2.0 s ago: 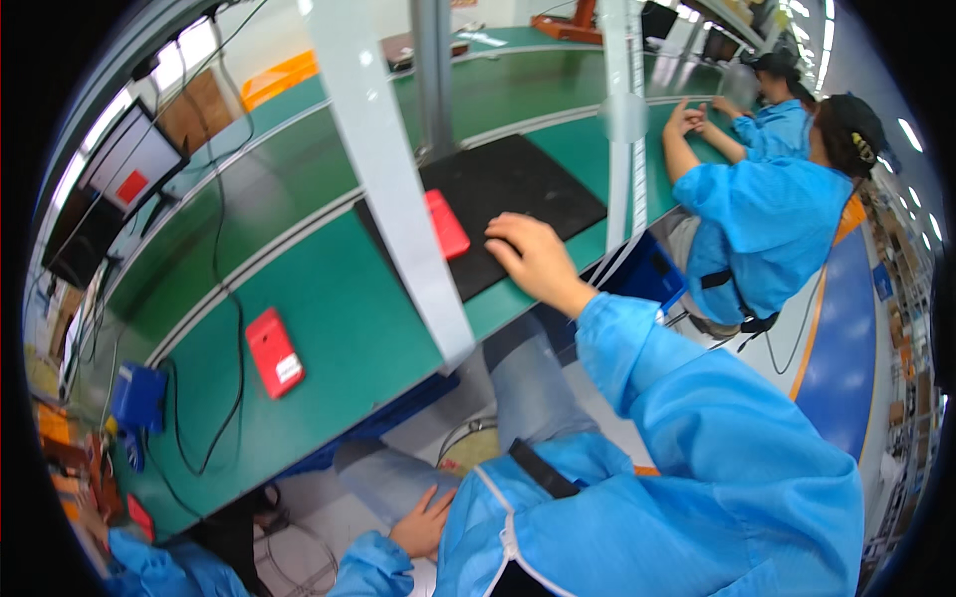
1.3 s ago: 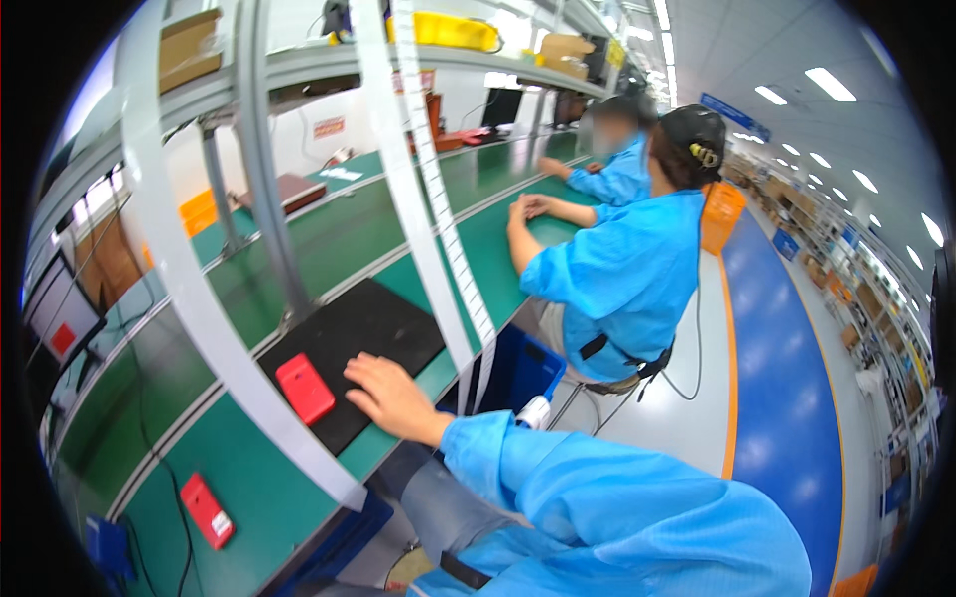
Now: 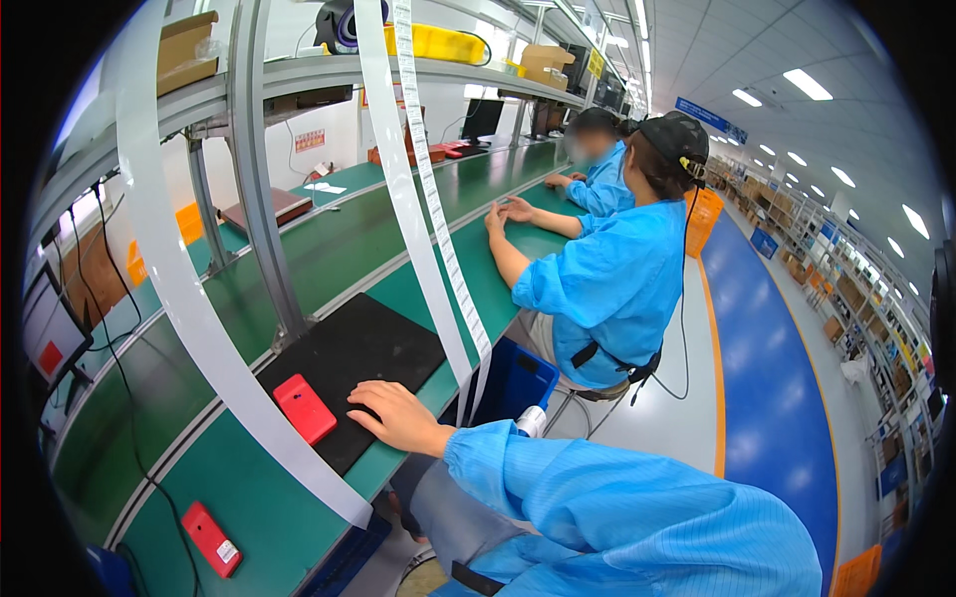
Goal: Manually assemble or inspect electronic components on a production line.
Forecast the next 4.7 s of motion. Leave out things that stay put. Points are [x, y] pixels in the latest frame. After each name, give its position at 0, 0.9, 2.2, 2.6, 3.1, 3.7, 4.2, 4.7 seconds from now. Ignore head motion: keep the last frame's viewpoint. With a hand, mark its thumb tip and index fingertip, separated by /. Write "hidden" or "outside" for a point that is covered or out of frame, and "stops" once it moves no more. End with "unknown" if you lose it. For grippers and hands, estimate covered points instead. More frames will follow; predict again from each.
right hand: [356, 417]/[356, 401] [347, 421]/[349, 398] [353, 419]/[354, 392] [360, 417]/[356, 398] [368, 397]/[362, 384] [379, 405]/[376, 373] stops

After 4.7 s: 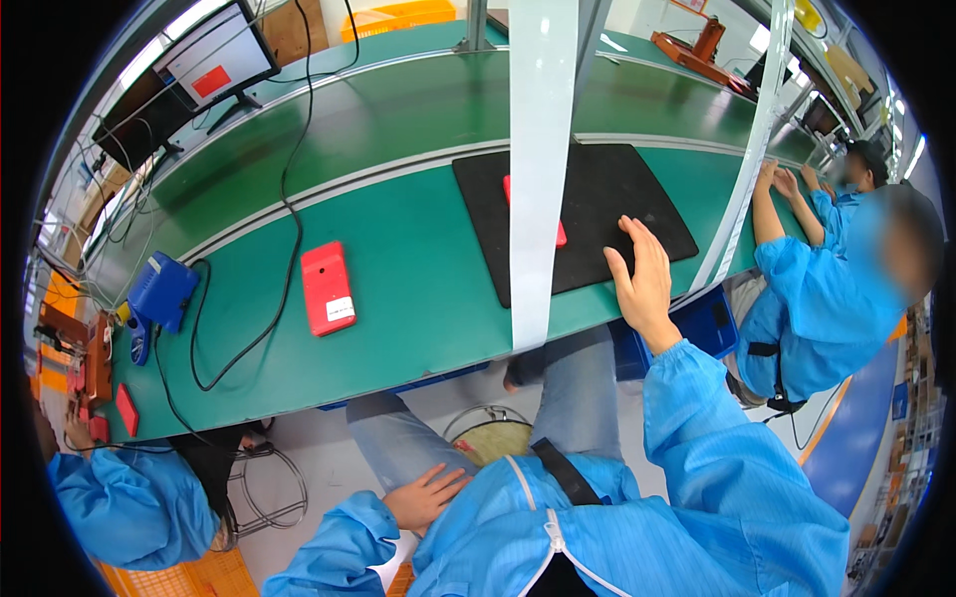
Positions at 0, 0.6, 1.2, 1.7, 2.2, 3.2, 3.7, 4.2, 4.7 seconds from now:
red phone-shaped casing: [560, 231] [560, 231] [560, 231] [560, 231] [560, 231] [560, 231] [547, 189] [556, 187] [548, 191]
left hand: [432, 537]/[469, 495] [430, 537]/[466, 496] [427, 534]/[466, 495] [431, 525]/[465, 491] [439, 522]/[462, 495] [443, 524]/[461, 498] [443, 521]/[462, 493] [431, 511]/[450, 486] [447, 530]/[467, 498]
right hand: [612, 253]/[629, 222] [608, 253]/[627, 222] [606, 252]/[625, 224] [607, 249]/[625, 222] [614, 255]/[622, 234] [522, 214]/[554, 155] [529, 226]/[541, 178] [540, 220]/[556, 166] [543, 224]/[565, 171]

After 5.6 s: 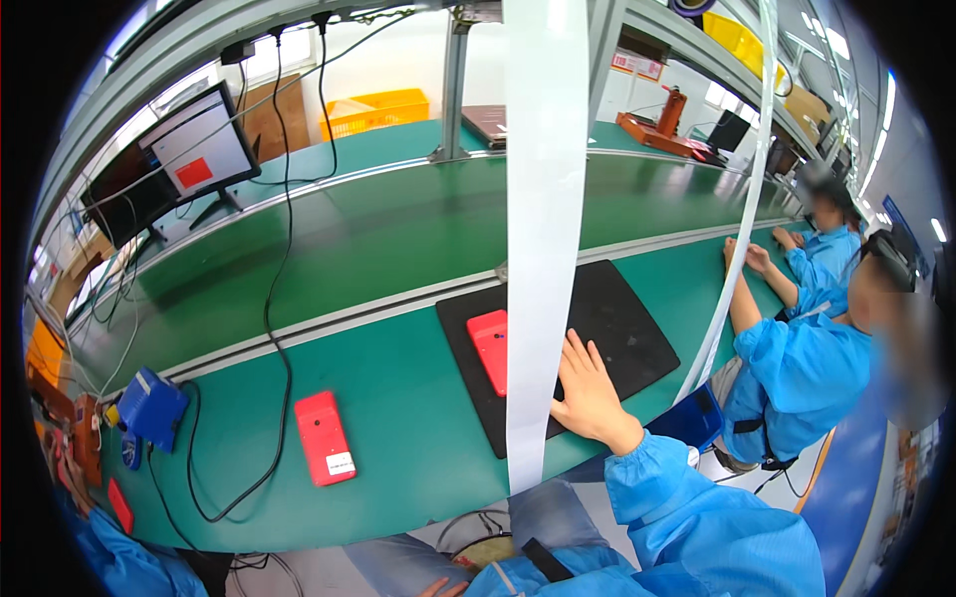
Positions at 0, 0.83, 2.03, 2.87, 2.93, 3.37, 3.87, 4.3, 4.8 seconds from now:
right hand: [532, 399]/[554, 339] [586, 359]/[608, 315] [568, 284]/[555, 277] [568, 287]/[556, 279] [569, 287]/[556, 279] [567, 288]/[555, 281] [575, 282]/[564, 273] [569, 285]/[558, 278] [552, 291]/[545, 281]

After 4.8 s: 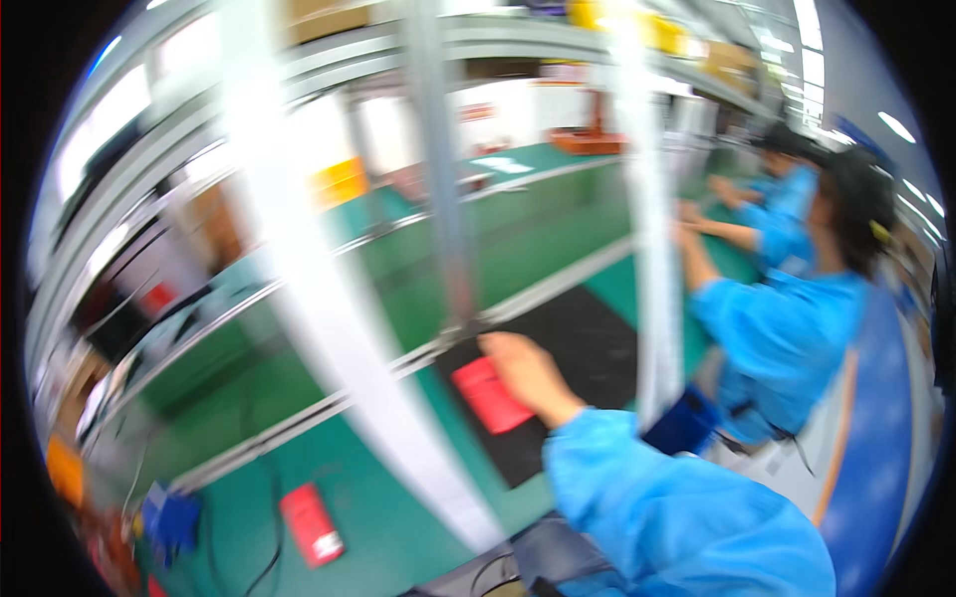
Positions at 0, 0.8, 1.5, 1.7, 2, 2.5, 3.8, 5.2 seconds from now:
red phone-shaped casing: [491, 394] [491, 394] [491, 394] [491, 394] [498, 395] [492, 391] [529, 383] [539, 376]
right hand: [495, 353]/[489, 342] [495, 344]/[488, 341] [503, 348]/[491, 347] [503, 341]/[495, 336] [481, 372]/[489, 340] [486, 430]/[478, 352] [525, 338]/[523, 318] [533, 335]/[527, 326]

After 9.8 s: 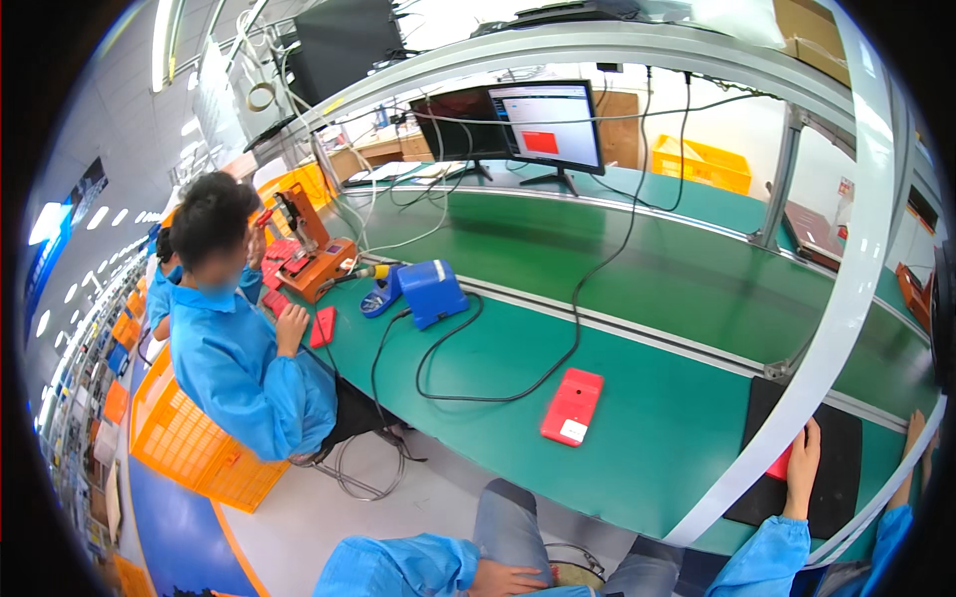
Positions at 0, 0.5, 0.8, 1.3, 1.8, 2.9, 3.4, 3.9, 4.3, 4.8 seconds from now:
right hand: [801, 426]/[803, 416] [803, 427]/[805, 414] [801, 416]/[804, 401] [806, 401]/[801, 398] [802, 404]/[797, 398] [803, 401]/[800, 390] unknown

